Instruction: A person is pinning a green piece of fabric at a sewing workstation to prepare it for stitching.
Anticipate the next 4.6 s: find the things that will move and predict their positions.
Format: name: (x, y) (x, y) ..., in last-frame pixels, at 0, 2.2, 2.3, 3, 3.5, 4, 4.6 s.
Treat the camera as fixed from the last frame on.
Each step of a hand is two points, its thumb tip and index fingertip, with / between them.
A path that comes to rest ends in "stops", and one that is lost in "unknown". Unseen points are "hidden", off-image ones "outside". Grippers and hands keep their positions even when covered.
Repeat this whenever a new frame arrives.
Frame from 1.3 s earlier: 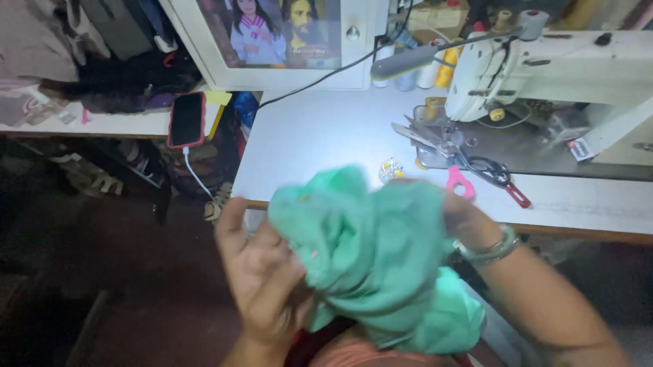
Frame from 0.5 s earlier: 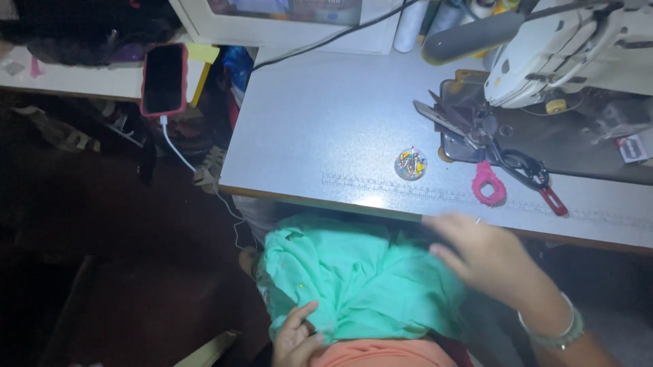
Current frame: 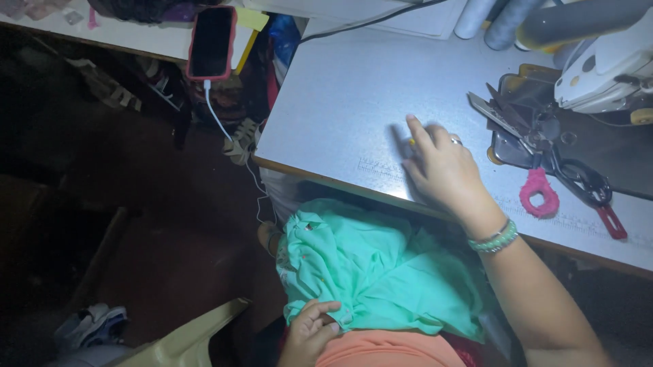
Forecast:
green fabric garment: (372, 275) (382, 278) (379, 281) (382, 278) (383, 282) (402, 283) (391, 285)
left hand: (335, 322)/(339, 305) (308, 352)/(311, 354) (318, 348)/(321, 343) outside (310, 343)/(325, 305) (343, 279)/(339, 278) (286, 298)/(284, 296)
right hand: (406, 164)/(412, 118) (393, 261)/(386, 263) (385, 260)/(383, 264) (350, 271)/(346, 267) (366, 275)/(359, 262) (372, 281)/(364, 272) (379, 294)/(361, 274)

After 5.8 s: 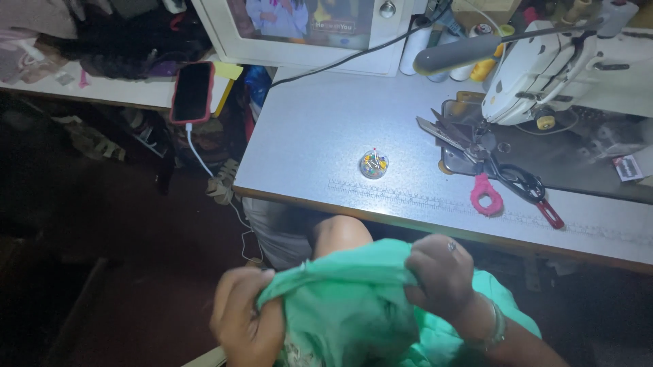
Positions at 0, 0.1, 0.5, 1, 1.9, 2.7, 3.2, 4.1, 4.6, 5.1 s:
green fabric garment: (362, 301) (365, 289) (386, 292) (392, 273) (386, 259) (409, 274) (404, 279) (406, 279) (407, 289) (409, 283)
left hand: (273, 282)/(272, 276) (280, 259)/(284, 256) (328, 251)/(325, 235) (319, 211)/(311, 194) (276, 173)/(254, 156) (346, 263)/(345, 245) (341, 272)/(349, 248) (331, 276)/(336, 262) (330, 276)/(329, 256) (341, 271)/(343, 246)
right hand: (407, 274)/(414, 268) (402, 262)/(401, 245) (439, 296)/(443, 278) (404, 295)/(389, 275) (471, 268)/(477, 249) (447, 292)/(425, 282) (412, 260)/(408, 236) (432, 270)/(419, 273) (430, 258)/(416, 247) (441, 264)/(425, 250)

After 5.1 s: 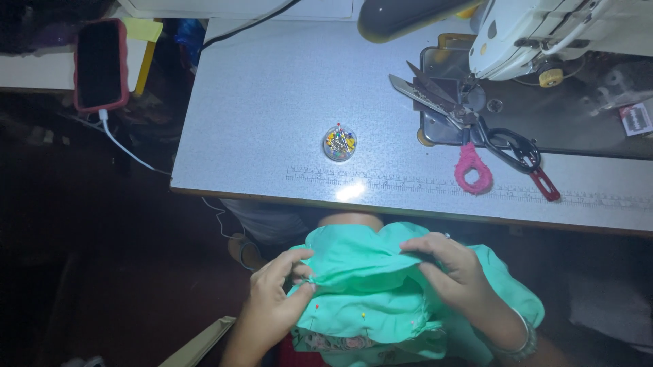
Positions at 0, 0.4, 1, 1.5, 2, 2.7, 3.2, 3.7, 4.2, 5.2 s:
green fabric garment: (388, 291) (388, 291) (389, 293) (385, 297) (386, 296) (387, 302) (391, 314) (393, 310) (391, 300) (394, 298)
left hand: (310, 284)/(310, 255) (298, 282)/(304, 258) (345, 262)/(351, 247) (347, 270)/(349, 242) (323, 275)/(327, 249) (303, 289)/(303, 270) (292, 290)/(292, 278) (301, 296)/(299, 280) (301, 279)/(298, 261) (355, 268)/(356, 236)
right hand: (423, 263)/(404, 250) (411, 263)/(389, 241) (402, 264)/(388, 238) (367, 255)/(369, 257) (374, 255)/(376, 253) (373, 265)/(373, 264) (369, 277)/(365, 271) (378, 268)/(376, 268) (377, 256)/(375, 256) (380, 257)/(377, 256)

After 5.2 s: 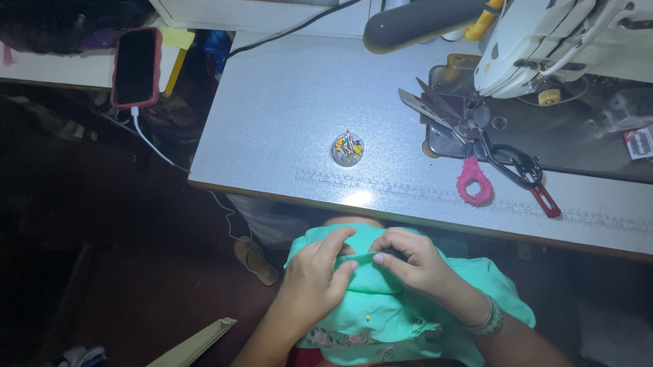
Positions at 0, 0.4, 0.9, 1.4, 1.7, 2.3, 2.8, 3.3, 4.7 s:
left hand: (351, 264)/(353, 234) (352, 261)/(355, 234) (353, 267)/(357, 234) (310, 278)/(312, 248) (305, 272)/(306, 248) (300, 272)/(300, 255) (302, 272)/(302, 256) (299, 267)/(298, 254) (366, 259)/(374, 235)
right hand: (375, 256)/(373, 256) (368, 267)/(363, 247) (371, 260)/(375, 261) (375, 257)/(377, 256) stops

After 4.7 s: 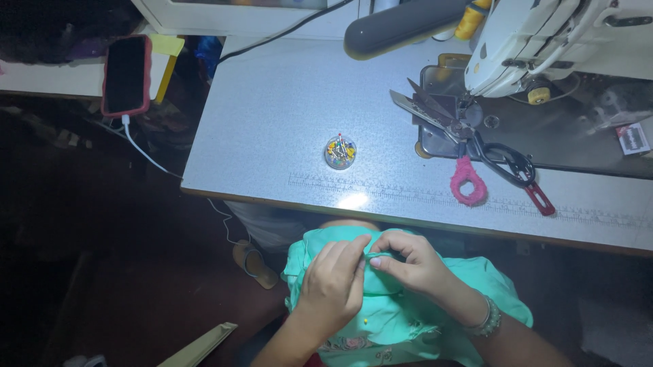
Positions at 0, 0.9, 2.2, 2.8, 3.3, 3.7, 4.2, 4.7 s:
red-headed sewing pin: (340, 136) (340, 136) (348, 139) (371, 273) (370, 272) (369, 272) (364, 270) (361, 270)
left hand: (360, 261)/(367, 237) (350, 259)/(353, 236) (345, 257)/(346, 232) (345, 254)/(347, 235) (344, 253)/(346, 237) (345, 253)/(346, 236) (347, 253)/(348, 237) (351, 254)/(355, 233)
right hand: (373, 260)/(374, 256) (402, 267)/(380, 255) (353, 139)/(358, 142) (378, 278)/(377, 278) (377, 274)/(376, 275) (376, 274)/(376, 275) (370, 273)/(369, 273) (367, 273)/(369, 275)

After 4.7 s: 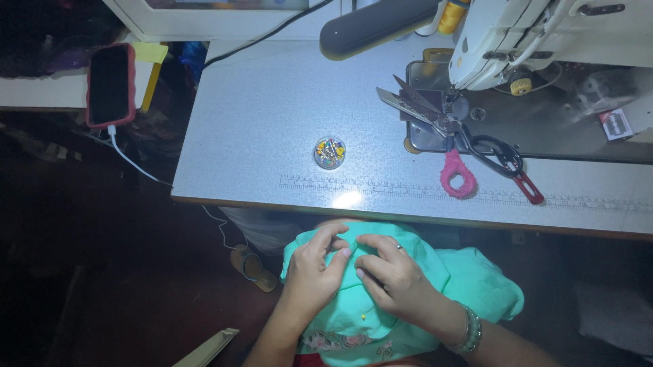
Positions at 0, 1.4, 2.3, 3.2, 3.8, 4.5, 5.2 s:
green fabric garment: (377, 296) (377, 296) (379, 295) (363, 288) (377, 287) (377, 287) (369, 293)
left hand: (344, 252)/(347, 230) (336, 247)/(338, 233) (341, 251)/(335, 233) (300, 247)/(291, 225) (312, 249)/(317, 227) (314, 239)/(317, 222) (301, 273)/(299, 271)
right hand: (361, 270)/(363, 271) (364, 270)/(364, 271) (362, 269)/(361, 271) (418, 277)/(408, 266) (388, 293)/(396, 281) (395, 314)/(395, 306) (434, 260)/(424, 242)

